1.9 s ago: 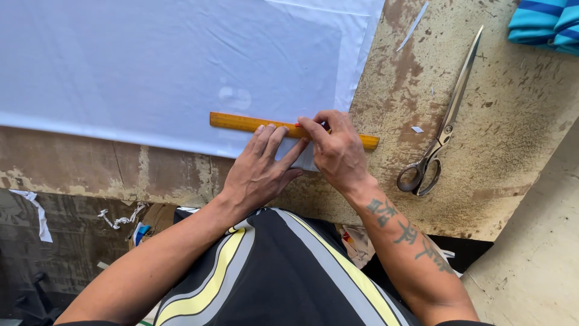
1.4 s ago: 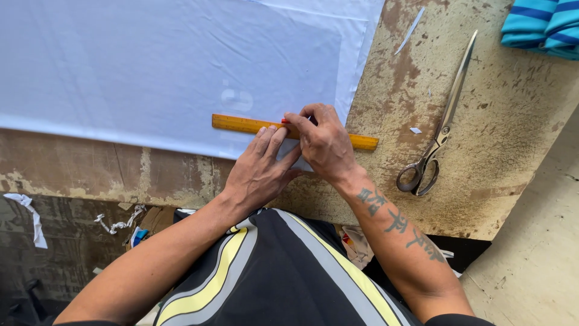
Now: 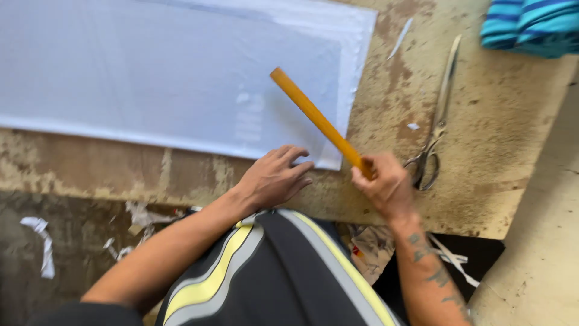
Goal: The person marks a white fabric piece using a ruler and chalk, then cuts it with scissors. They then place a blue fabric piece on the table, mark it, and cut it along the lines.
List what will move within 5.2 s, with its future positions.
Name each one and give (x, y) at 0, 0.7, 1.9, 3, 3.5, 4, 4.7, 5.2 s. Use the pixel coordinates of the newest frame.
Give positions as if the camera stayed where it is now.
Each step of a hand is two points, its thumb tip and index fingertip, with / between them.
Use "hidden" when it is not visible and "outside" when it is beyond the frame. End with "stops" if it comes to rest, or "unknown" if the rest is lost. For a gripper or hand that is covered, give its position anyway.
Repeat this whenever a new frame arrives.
red tailor's chalk: (367, 165) (366, 195) (369, 161) (342, 60) (335, 192) (341, 52) (383, 153) hidden
left hand: (310, 180)/(312, 165) (330, 126)/(334, 85) (329, 139)/(333, 88) (326, 138)/(330, 88) (327, 138)/(328, 87) (325, 139)/(331, 87) stops
right hand: (352, 170)/(364, 160) (350, 175)/(349, 183) (372, 161)/(374, 154) (341, 54)/(344, 58) (335, 182)/(345, 201) (347, 53)/(348, 50) (386, 149)/(381, 141) (298, 191)/(316, 186)

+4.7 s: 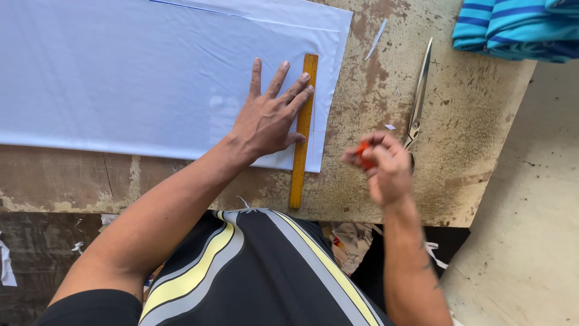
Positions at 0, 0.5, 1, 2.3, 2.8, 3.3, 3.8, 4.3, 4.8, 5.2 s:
yellow wooden ruler: (303, 131) (302, 125) (303, 125) (220, 117) (220, 120) (240, 134) (269, 125) (267, 171) (289, 123) (297, 118)
red tailor's chalk: (365, 155) hidden hidden (274, 151) (219, 33) hidden hidden hidden hidden (375, 140)
white fabric piece: (145, 80) (145, 80) (145, 80) (145, 80) (145, 80) (145, 80) (143, 76) (105, 110) (117, 110) (117, 110)
left hand: (305, 142)/(313, 86) (302, 140)/(313, 86) (304, 140)/(312, 87) (218, 131)/(226, 71) (220, 130)/(222, 73) (241, 141)/(244, 91) (32, 143)/outside (57, 202)/(25, 175) (238, 147)/(235, 124) (253, 144)/(251, 113)
right hand: (367, 150)/(362, 143) (281, 193)/(299, 186) (288, 182)/(302, 182) (270, 149)/(278, 134) (236, 34)/(216, 28) (235, 174)/(259, 164) (292, 178)/(300, 172) (297, 215)/(304, 209) (334, 134)/(344, 110) (344, 129)/(353, 116)

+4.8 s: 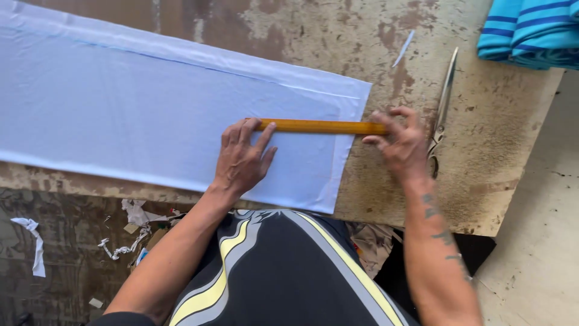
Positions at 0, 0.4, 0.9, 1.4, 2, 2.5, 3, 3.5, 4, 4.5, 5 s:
yellow wooden ruler: (321, 127) (330, 121) (329, 122) (331, 124) (328, 123) (328, 123) (326, 123) (323, 123) (324, 122) (324, 125) (339, 95)
red tailor's chalk: hidden (403, 144) hidden hidden (400, 147) (399, 147) (380, 127) (357, 105) (249, 104) (419, 138) (345, 166)
left hand: (274, 148)/(273, 125) (287, 145)/(288, 116) (293, 153)/(287, 122) (260, 126)/(278, 110) (302, 157)/(291, 121) (301, 159)/(294, 123) (302, 159)/(294, 122) (302, 162)/(293, 123) (304, 162)/(290, 126) (303, 161)/(293, 123) (270, 163)/(269, 134)
right hand: (363, 139)/(373, 116) (373, 133)/(382, 122) (371, 135)/(381, 119) (377, 133)/(382, 122) (374, 135)/(382, 121) (373, 134)/(381, 122) (374, 132)/(390, 121) (355, 113)/(367, 91) (260, 104)/(251, 102) (426, 139)/(423, 130) (324, 165)/(330, 158)

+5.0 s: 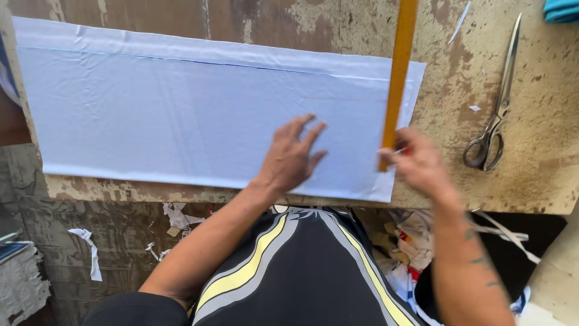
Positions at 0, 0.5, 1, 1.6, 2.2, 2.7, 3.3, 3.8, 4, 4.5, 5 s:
yellow wooden ruler: (398, 77) (307, 101) (296, 95) (296, 96) (300, 75) outside outside stops
red tailor's chalk: (404, 150) (361, 176) (332, 149) (309, 79) (295, 208) (377, 166) (400, 102) (462, 56) (463, 56) (464, 59) (393, 94)
left hand: (326, 153)/(324, 125) (295, 135)/(309, 97) (291, 133)/(296, 89) (292, 132)/(296, 88) (297, 110)/(304, 60) outside/(346, 0) (397, 183)/(374, 164) (411, 166)/(392, 149) (422, 152)/(397, 138) (440, 141)/(411, 127) (434, 112)/(418, 99)
right hand: (382, 151)/(385, 143) (356, 165)/(367, 157) (334, 148)/(341, 148) (310, 74)/(314, 82) (295, 212)/(302, 219) (377, 169)/(383, 169) (407, 106)/(401, 99) (464, 59)/(455, 62) (462, 57)/(464, 48) (465, 63)/(468, 59) (399, 91)/(398, 85)

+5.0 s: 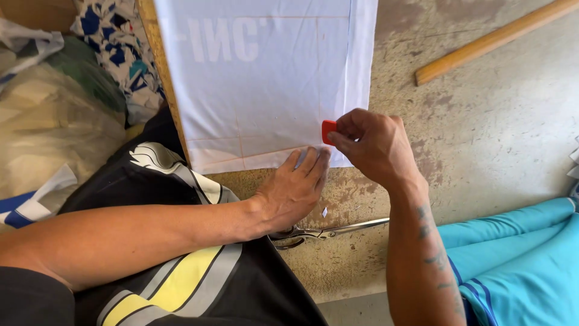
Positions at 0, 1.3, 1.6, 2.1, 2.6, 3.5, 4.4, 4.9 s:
red tailor's chalk: (329, 132) (322, 98) (318, 66) outside (340, 123) (330, 140) (324, 112) (325, 49)
left hand: (314, 181)/(324, 161) (320, 181)/(330, 159) (321, 178)/(332, 154) (322, 178)/(330, 152) (318, 185)/(329, 166) (322, 193)/(334, 173) (324, 193)/(338, 170) (329, 190)/(342, 165)
right hand: (335, 137)/(341, 134) (324, 95)/(333, 92) (316, 60)/(329, 64) outside (341, 121)/(346, 116) (329, 139)/(338, 136) (321, 108)/(332, 107) (322, 41)/(331, 46)

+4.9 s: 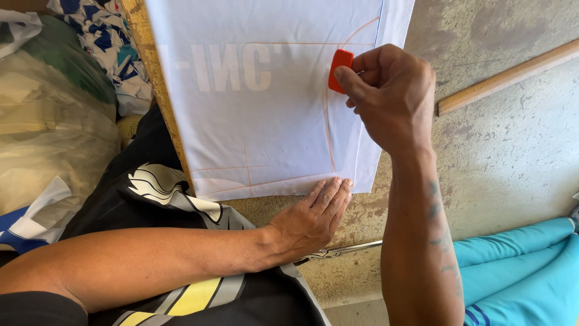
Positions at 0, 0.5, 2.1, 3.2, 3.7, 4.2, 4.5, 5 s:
red tailor's chalk: (340, 72) (336, 76) (411, 171) hidden hidden hidden hidden hidden
large metal scissors: (335, 252) (335, 252) (335, 252) (115, 201) (103, 200) (107, 196) (109, 194) (125, 188)
left hand: (337, 219)/(351, 193) (337, 218)/(350, 193) (285, 122)/(294, 123) (201, 135)/(257, 133) (204, 145)/(260, 134) (199, 152)/(258, 136) (196, 145)/(258, 134) (199, 146)/(259, 134)
right hand: (340, 71)/(350, 77) (335, 70)/(344, 78) (317, 238)/(339, 250) (9, 202)/(97, 204) (6, 194)/(97, 201) (17, 202)/(98, 200) (16, 200)/(105, 195) (35, 177)/(115, 194)

